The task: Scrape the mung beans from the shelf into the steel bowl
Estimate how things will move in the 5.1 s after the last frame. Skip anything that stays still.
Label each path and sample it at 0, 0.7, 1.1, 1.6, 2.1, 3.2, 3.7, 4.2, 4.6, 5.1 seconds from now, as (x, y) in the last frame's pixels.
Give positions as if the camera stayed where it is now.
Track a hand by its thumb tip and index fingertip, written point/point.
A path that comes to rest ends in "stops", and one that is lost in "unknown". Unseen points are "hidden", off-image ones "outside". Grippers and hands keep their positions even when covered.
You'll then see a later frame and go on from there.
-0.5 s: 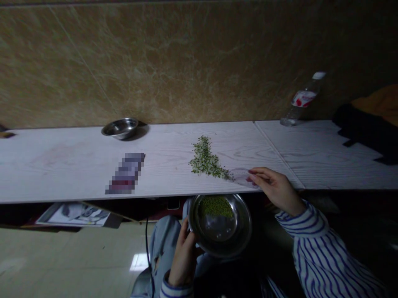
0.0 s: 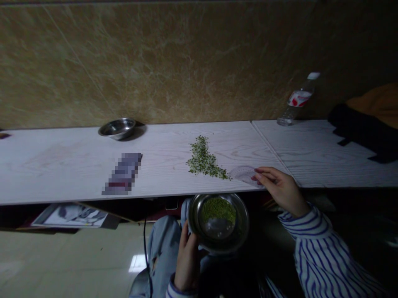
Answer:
large steel bowl: (218, 221) (221, 222) (222, 223) (220, 222) (217, 221) hidden (214, 218) (211, 217) stops
clear plastic scraper: (245, 175) (244, 175) (243, 179) (227, 174) (214, 167) (212, 149) (221, 147) (218, 153) (218, 157) (215, 162)
right hand: (254, 175)/(255, 172) (253, 175)/(254, 173) (250, 174)/(249, 176) (235, 167)/(231, 169) (219, 162)/(217, 163) (218, 150)/(218, 146) (226, 146)/(225, 142) (219, 154)/(221, 151) (220, 158)/(221, 155) (218, 163)/(219, 160)

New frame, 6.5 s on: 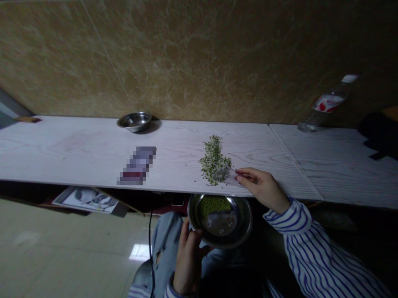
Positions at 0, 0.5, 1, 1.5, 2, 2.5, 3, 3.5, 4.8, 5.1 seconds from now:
clear plastic scraper: (227, 175) (227, 179) (232, 178) (231, 180) (236, 180) (240, 179) (239, 182) (232, 184) (219, 186) (214, 185)
right hand: (237, 178)/(234, 173) (236, 180)/(232, 175) (241, 180)/(237, 175) (242, 181)/(238, 176) (246, 182)/(244, 177) (250, 181)/(249, 176) (249, 185)/(248, 179) (242, 188)/(240, 181) (231, 187)/(228, 180) (225, 187)/(222, 180)

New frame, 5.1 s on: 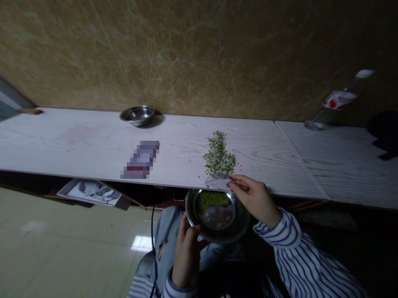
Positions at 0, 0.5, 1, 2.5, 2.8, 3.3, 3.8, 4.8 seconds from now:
large steel bowl: (218, 214) (210, 212) (207, 210) (201, 205) (201, 205) (201, 204) (200, 205) hidden
clear plastic scraper: (218, 181) (224, 180) (231, 170) (221, 176) (226, 174) (220, 170) (214, 167) (202, 168)
left hand: (198, 222)/(193, 208) (192, 220)/(187, 206) (188, 218)/(183, 204) (181, 208)/(178, 197) stops
right hand: (230, 183)/(227, 176) (234, 183)/(231, 176) (240, 174)/(239, 169) (233, 181)/(231, 176) (236, 178)/(236, 173) (229, 176)/(228, 171) (223, 172)/(221, 166) (214, 171)/(210, 166)

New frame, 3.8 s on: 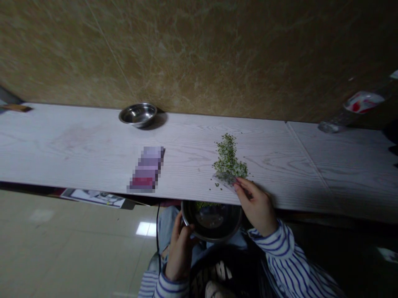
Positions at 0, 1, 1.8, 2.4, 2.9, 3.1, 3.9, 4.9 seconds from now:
large steel bowl: (211, 218) hidden (211, 221) (216, 223) stops
clear plastic scraper: (226, 180) (213, 181) (209, 194) (217, 198) (235, 185) (227, 182) (229, 175) (246, 163)
right hand: (237, 186)/(234, 179) (227, 185)/(222, 179) (224, 192)/(218, 189) (232, 198)/(226, 194) (247, 191)/(244, 186) (238, 192)/(236, 186) (239, 181)/(237, 177) (254, 168)/(254, 164)

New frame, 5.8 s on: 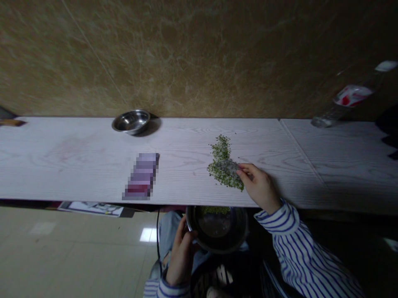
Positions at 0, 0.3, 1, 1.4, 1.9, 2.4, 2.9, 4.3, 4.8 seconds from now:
clear plastic scraper: (231, 167) (228, 171) (221, 179) (218, 183) (224, 186) (222, 191) (230, 195) (228, 192) (223, 195)
right hand: (238, 171)/(236, 167) (237, 175)/(234, 170) (234, 180)/(229, 176) (233, 185)/(228, 180) (238, 189)/(234, 184) (236, 194)/(231, 189) (243, 198)/(239, 192) (240, 198)/(236, 193) (236, 199)/(233, 194)

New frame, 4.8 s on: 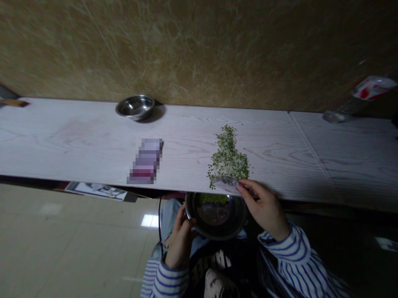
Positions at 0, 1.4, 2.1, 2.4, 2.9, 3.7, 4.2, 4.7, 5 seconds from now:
clear plastic scraper: (226, 184) (221, 173) (206, 155) (196, 147) (199, 171) (213, 159) (218, 159) (222, 171) (225, 174)
right hand: (240, 188)/(237, 183) (232, 181)/(231, 176) (219, 157)/(217, 155) (209, 144)/(204, 145) (210, 166)/(207, 169) (227, 162)/(222, 159) (228, 163)/(224, 161) (237, 172)/(231, 169) (239, 178)/(233, 175)

